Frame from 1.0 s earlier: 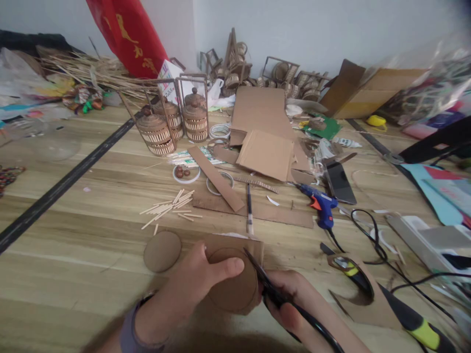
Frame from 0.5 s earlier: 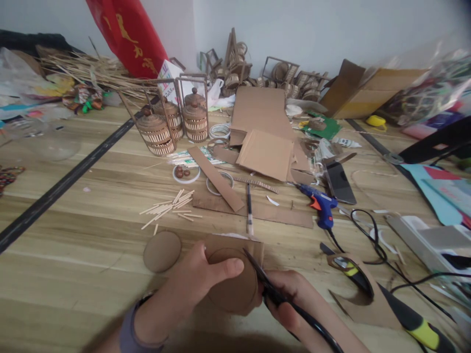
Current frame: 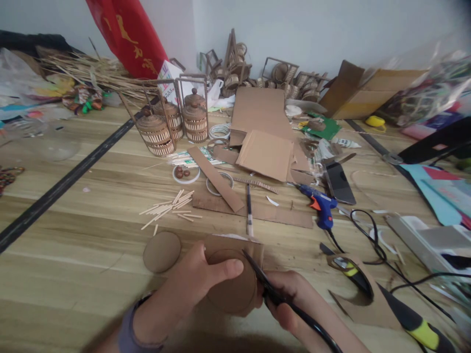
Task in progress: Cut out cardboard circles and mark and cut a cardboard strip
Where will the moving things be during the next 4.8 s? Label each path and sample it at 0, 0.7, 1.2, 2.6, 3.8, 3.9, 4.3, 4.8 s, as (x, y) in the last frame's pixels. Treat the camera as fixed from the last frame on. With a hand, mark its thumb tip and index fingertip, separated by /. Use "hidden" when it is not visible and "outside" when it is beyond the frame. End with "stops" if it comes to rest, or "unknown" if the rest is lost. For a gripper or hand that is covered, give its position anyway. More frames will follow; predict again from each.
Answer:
right hand: (281, 311)/(261, 314) (278, 313)/(259, 315) (279, 314)/(260, 315) (284, 319)/(262, 318) (272, 315)/(257, 317) (272, 316)/(257, 317) (275, 320)/(258, 318) (277, 320)/(263, 318)

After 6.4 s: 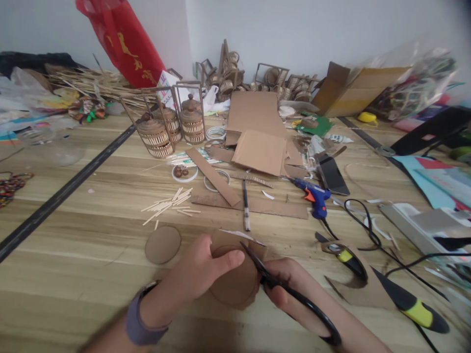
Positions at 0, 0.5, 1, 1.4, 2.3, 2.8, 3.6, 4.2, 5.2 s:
black scissors: (271, 280) (271, 281) (271, 282) (270, 281) (287, 260) (281, 266) (276, 273) (274, 276) (273, 280)
cardboard piece with traced circle: (235, 275) (234, 275) (234, 275) (233, 275) (243, 283) (243, 300) (230, 252) (236, 268) (239, 274)
left hand: (244, 251)/(235, 258) (243, 250)/(228, 254) (242, 253)/(226, 256) (243, 252)/(228, 255) (255, 259)/(247, 249) (259, 282)/(256, 264) (237, 237)/(231, 230) (246, 256)/(244, 249) (248, 259)/(247, 250)
right hand: (272, 295)/(271, 302) (274, 297)/(267, 303) (273, 300)/(266, 305) (274, 299)/(264, 306) (261, 265)/(264, 260) (255, 267)/(259, 266) (276, 292)/(261, 287) (282, 293)/(278, 291) (282, 300)/(279, 296)

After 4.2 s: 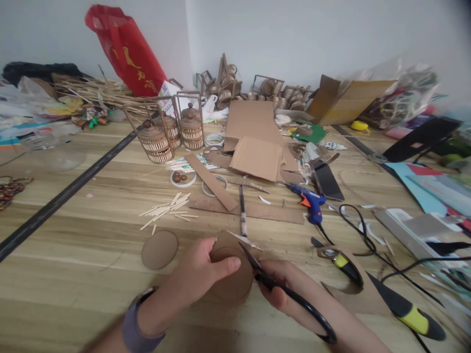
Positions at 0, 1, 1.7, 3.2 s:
right hand: (274, 295)/(273, 296) (274, 303)/(274, 302) (280, 300)/(274, 304) (267, 304)/(262, 307)

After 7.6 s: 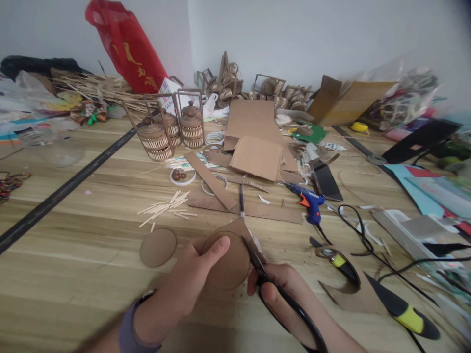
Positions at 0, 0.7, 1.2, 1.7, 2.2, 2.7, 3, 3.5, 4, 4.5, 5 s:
cardboard piece with traced circle: (227, 260) (230, 264) (230, 265) (229, 265) (230, 266) (230, 267) (230, 267) (228, 265) (230, 270) stops
left hand: (231, 234)/(234, 236) (234, 239)/(234, 236) (237, 241)/(241, 241) (234, 240)/(240, 239) (233, 240)/(234, 237) (235, 242)/(239, 244) (235, 243)/(241, 244) (235, 242)/(243, 242) (237, 246)/(244, 251) (238, 248)/(247, 254) (238, 251)/(247, 254)
right hand: (260, 284)/(253, 302) (268, 288)/(267, 308) (268, 287)/(252, 300) (265, 286)/(252, 302) (279, 301)/(264, 310) (270, 289)/(249, 305) (269, 292)/(252, 308) (269, 289)/(249, 304) (271, 293)/(264, 311) (268, 291)/(251, 308) (267, 293)/(255, 311)

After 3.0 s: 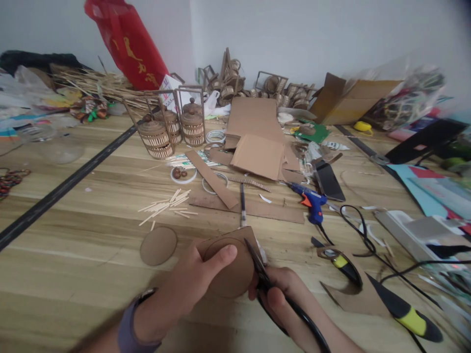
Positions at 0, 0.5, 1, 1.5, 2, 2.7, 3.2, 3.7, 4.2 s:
left hand: (237, 242)/(242, 243) (236, 241)/(244, 242) (239, 245)/(245, 251) (239, 248)/(248, 254) (239, 251)/(249, 254) (239, 249)/(244, 245) (240, 252)/(250, 253) stops
right hand: (272, 293)/(253, 308) (272, 291)/(250, 304) (274, 294)/(265, 311) (271, 293)/(252, 308) (270, 294)/(256, 312) (286, 305)/(271, 316) (279, 295)/(248, 311) (272, 297)/(252, 313) (269, 298)/(253, 315)

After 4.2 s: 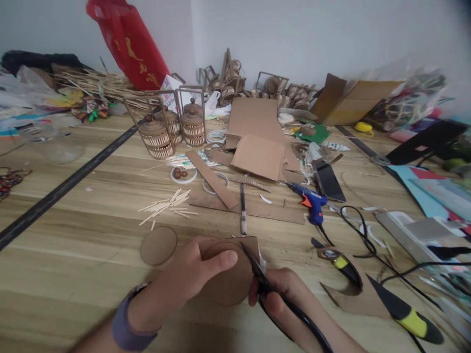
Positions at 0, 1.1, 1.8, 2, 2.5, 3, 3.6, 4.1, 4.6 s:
black scissors: (265, 286) (266, 286) (270, 286) (268, 288) (289, 272) (295, 255) (268, 278) stops
cardboard piece with traced circle: (228, 273) (231, 276) (232, 263) (210, 231) (237, 271) (231, 262) (224, 251) (227, 260) (231, 266)
left hand: (240, 254)/(249, 256) (243, 256)/(250, 254) (235, 243)/(240, 242) (214, 220)/(214, 218) (245, 248)/(244, 247) unknown
right hand: (269, 299)/(253, 315) (271, 302)/(257, 310) (281, 320)/(247, 298) (281, 328)/(244, 297) (262, 265)/(263, 270) (270, 250)/(265, 248) (261, 294)/(249, 286) (266, 294)/(249, 294) (272, 297)/(267, 304)

